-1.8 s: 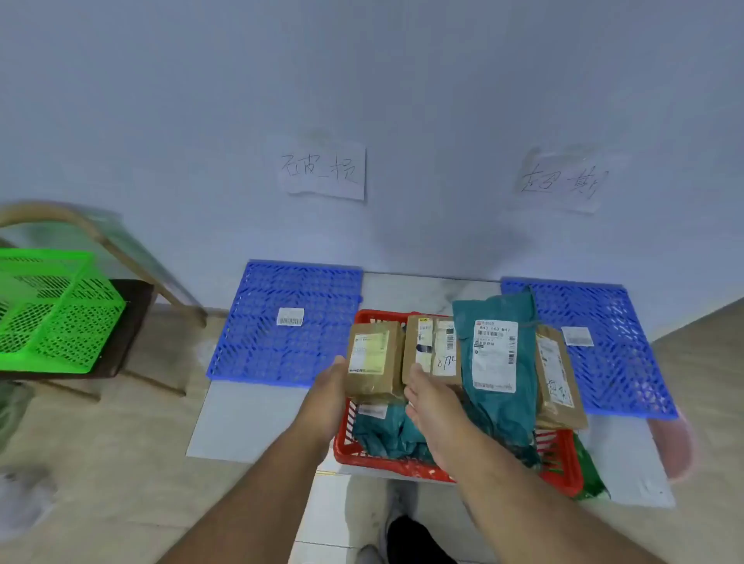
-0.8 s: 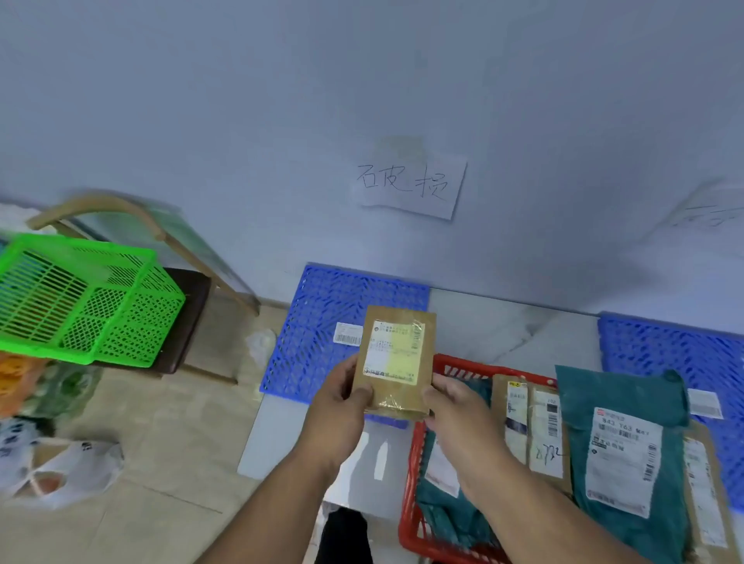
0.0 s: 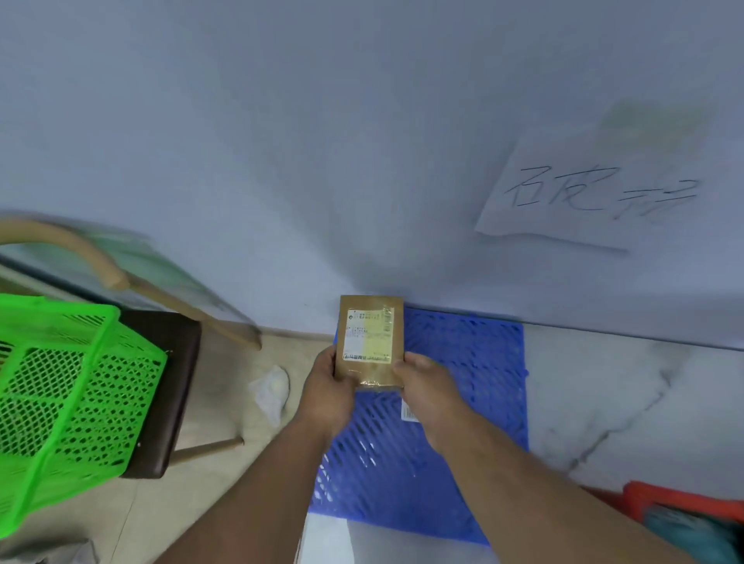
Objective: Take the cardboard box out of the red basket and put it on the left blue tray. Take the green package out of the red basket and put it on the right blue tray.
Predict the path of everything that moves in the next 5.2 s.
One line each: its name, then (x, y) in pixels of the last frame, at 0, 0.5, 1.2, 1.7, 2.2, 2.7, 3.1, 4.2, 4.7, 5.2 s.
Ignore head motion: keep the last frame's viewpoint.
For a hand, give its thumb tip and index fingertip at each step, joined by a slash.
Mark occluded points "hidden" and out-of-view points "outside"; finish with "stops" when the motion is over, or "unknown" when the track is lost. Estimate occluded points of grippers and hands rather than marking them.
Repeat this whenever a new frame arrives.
small cardboard box with yellow label: (370, 341) (357, 332) stops
small cardboard box marked 8732: outside outside outside outside outside outside (585, 446) (412, 338) stops
left hand: (348, 383)/(352, 349) (333, 368)/(333, 337) outside outside outside outside (611, 549)/(612, 513) (411, 401)/(406, 371) (624, 524)/(584, 480) outside
right hand: (398, 365)/(377, 358) (380, 365)/(370, 357) outside outside outside outside outside (474, 398)/(475, 393) outside outside

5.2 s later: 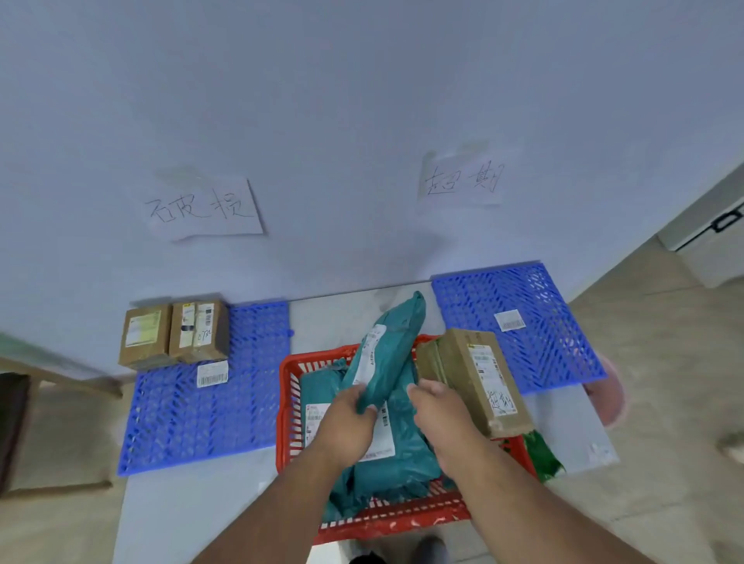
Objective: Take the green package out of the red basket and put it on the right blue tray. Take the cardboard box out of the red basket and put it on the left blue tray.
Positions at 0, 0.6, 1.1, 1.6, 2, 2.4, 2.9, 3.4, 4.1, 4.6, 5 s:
narrow green mailer package: (384, 355) (378, 364) (399, 364) (567, 379) (596, 346) (580, 302) (491, 286) (472, 301) stops
large cardboard box with handwritten label: (480, 381) (480, 381) (480, 381) (480, 381) (480, 381) (480, 381) (480, 381) (480, 381) (480, 381) (477, 384) (453, 360)
left hand: (371, 406)/(379, 389) (368, 366)/(364, 348) (384, 365)/(375, 345) (530, 375)/(521, 359) (558, 351)/(572, 342) (567, 323)/(561, 302) (492, 286)/(484, 284) (467, 301)/(452, 301) (444, 330)/(437, 320) (489, 416)/(481, 406) (441, 402)/(445, 379)
right hand: (406, 387)/(404, 383) (408, 372)/(408, 366) (420, 350)/(400, 354) (573, 369)/(560, 367) (612, 354)/(602, 358) (596, 322)/(604, 320) (506, 302)/(502, 307) (488, 321)/(492, 315) (518, 351)/(514, 362) (520, 399)/(512, 415) (502, 367)/(488, 370)

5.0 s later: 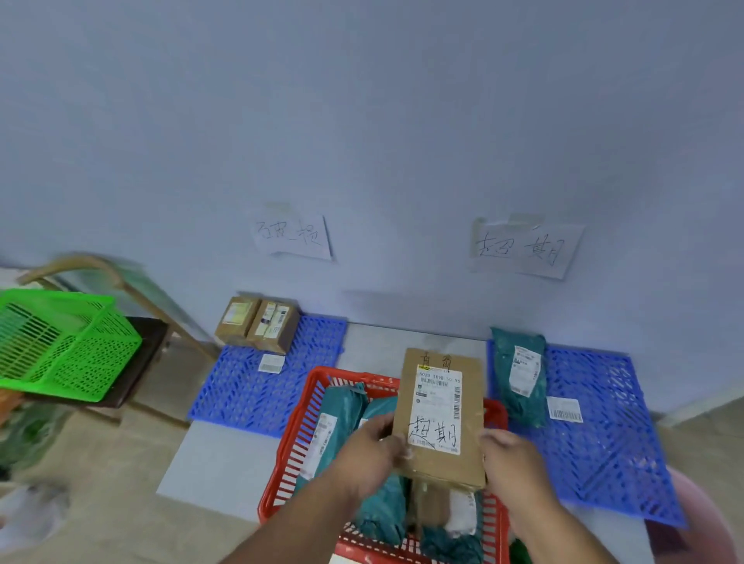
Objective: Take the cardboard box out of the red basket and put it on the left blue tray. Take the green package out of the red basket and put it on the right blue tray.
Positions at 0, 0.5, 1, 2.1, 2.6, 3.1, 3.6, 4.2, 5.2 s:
large cardboard box with handwritten label: (439, 415) (346, 336) (309, 326) stops
wide green mailer package: (381, 488) (381, 488) (381, 488) (381, 488) (381, 488) (384, 457) (393, 467) (437, 429) (597, 392)
left hand: (402, 445)/(415, 426) (293, 358)/(307, 342) (263, 325)/(274, 318) (282, 345)/(287, 338) (332, 424)/(332, 412) (355, 461)/(359, 462) (365, 459)/(373, 464) (402, 440)/(411, 428) (578, 403)/(582, 385)
right hand: (481, 438)/(466, 436) (371, 348)/(350, 350) (316, 326)/(301, 324) (335, 330)/(335, 334) (421, 437)/(412, 430) (408, 472)/(402, 467) (407, 471)/(396, 474) (445, 450)/(448, 454) (622, 409)/(620, 410)

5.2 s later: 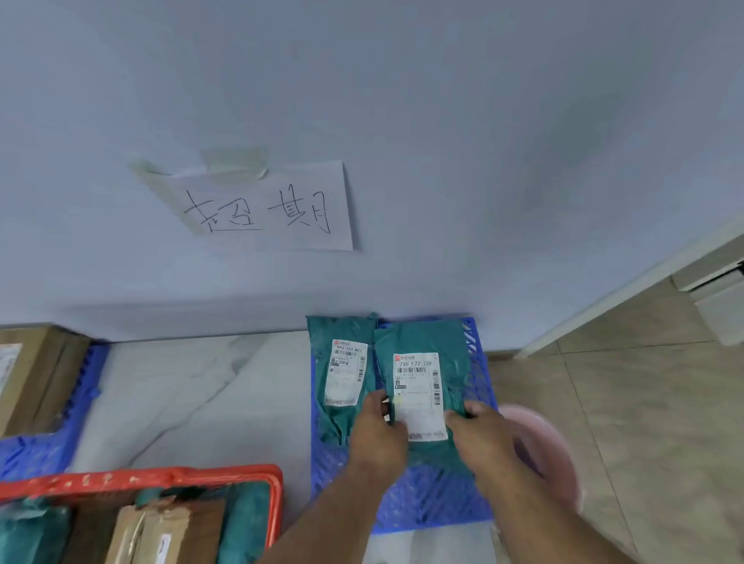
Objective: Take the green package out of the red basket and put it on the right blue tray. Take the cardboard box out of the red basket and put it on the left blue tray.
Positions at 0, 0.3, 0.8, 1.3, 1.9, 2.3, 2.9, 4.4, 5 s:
wide green mailer package: (423, 393) (407, 364) stops
long taped cardboard box: (165, 535) (165, 535) (165, 535) (165, 535) outside outside outside outside outside
left hand: (393, 426)/(396, 399) (386, 392)/(373, 363) (381, 435)/(373, 414) outside outside outside outside outside outside
right hand: (447, 416)/(444, 422) (424, 386)/(427, 378) (424, 412)/(428, 401) outside outside outside outside outside outside

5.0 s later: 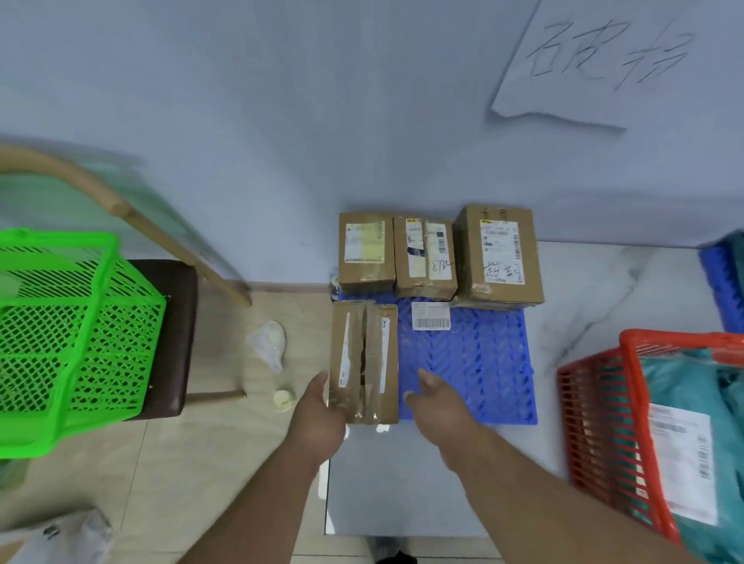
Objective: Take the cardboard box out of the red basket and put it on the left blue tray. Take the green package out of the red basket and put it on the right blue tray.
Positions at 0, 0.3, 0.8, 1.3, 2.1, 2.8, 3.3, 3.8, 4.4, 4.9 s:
long bulky green mailer package: (686, 453) (686, 453) (686, 453) (686, 453) (697, 458) (674, 458) (705, 463) outside outside outside
left hand: (343, 405)/(338, 372) (398, 431)/(399, 392) outside outside outside/(724, 481) (697, 487)/(702, 470) (731, 493)/(704, 475) outside outside outside
right hand: (407, 395)/(423, 372) (501, 436)/(492, 427) outside outside outside outside/(739, 467) outside outside outside outside

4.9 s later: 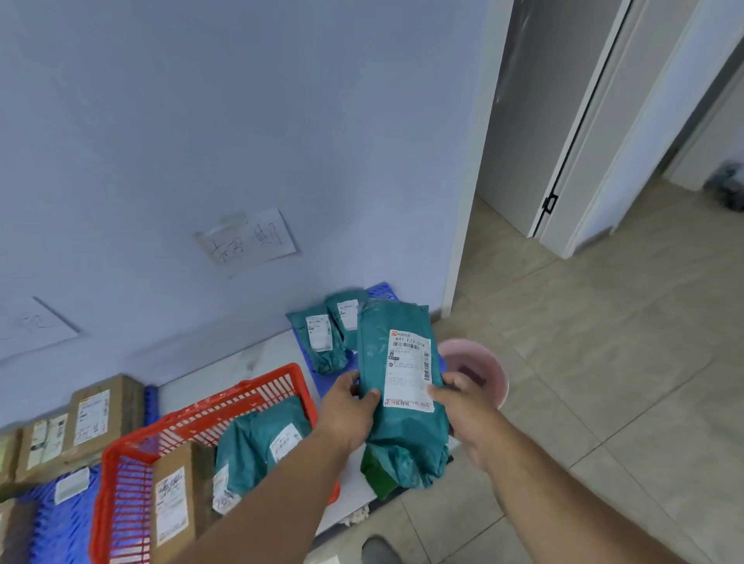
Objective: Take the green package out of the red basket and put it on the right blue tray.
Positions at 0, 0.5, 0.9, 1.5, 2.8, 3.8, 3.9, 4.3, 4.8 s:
long bulky green mailer package: (402, 387) (414, 352) (409, 331) (402, 308) (390, 307) stops
left hand: (376, 385)/(367, 370) (390, 356)/(391, 353) (391, 339)/(389, 333) (394, 314)/(386, 312) (243, 440)/(232, 439) (211, 519)/(197, 519) (187, 524)/(179, 523) (127, 551)/(129, 540) (221, 484)/(222, 482)
right hand: (429, 390)/(427, 382) (436, 351)/(431, 343) (430, 327)/(425, 325) (415, 307)/(410, 305) (307, 375)/(307, 378) (294, 433)/(293, 435) (275, 441)/(275, 442) (235, 484)/(227, 490) (275, 447)/(276, 460)

